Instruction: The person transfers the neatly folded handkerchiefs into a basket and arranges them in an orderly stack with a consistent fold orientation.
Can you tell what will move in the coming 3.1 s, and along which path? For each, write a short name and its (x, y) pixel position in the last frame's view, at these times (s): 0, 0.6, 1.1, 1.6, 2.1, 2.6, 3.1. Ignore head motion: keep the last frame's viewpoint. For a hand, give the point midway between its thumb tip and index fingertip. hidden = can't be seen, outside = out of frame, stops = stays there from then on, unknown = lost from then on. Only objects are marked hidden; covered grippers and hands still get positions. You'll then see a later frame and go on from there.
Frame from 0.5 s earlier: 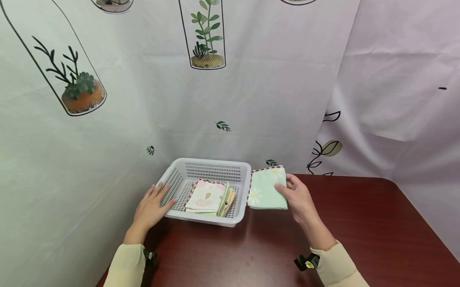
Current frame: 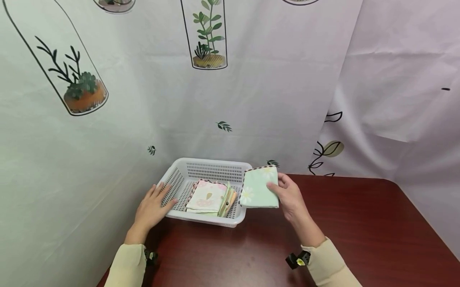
folded mint green handkerchief with daisy print: (259, 188) (245, 186) (232, 184) (222, 185) (212, 187) (205, 188) (205, 194)
right hand: (266, 180) (251, 178) (238, 177) (228, 177) (216, 180) (209, 181) (209, 186)

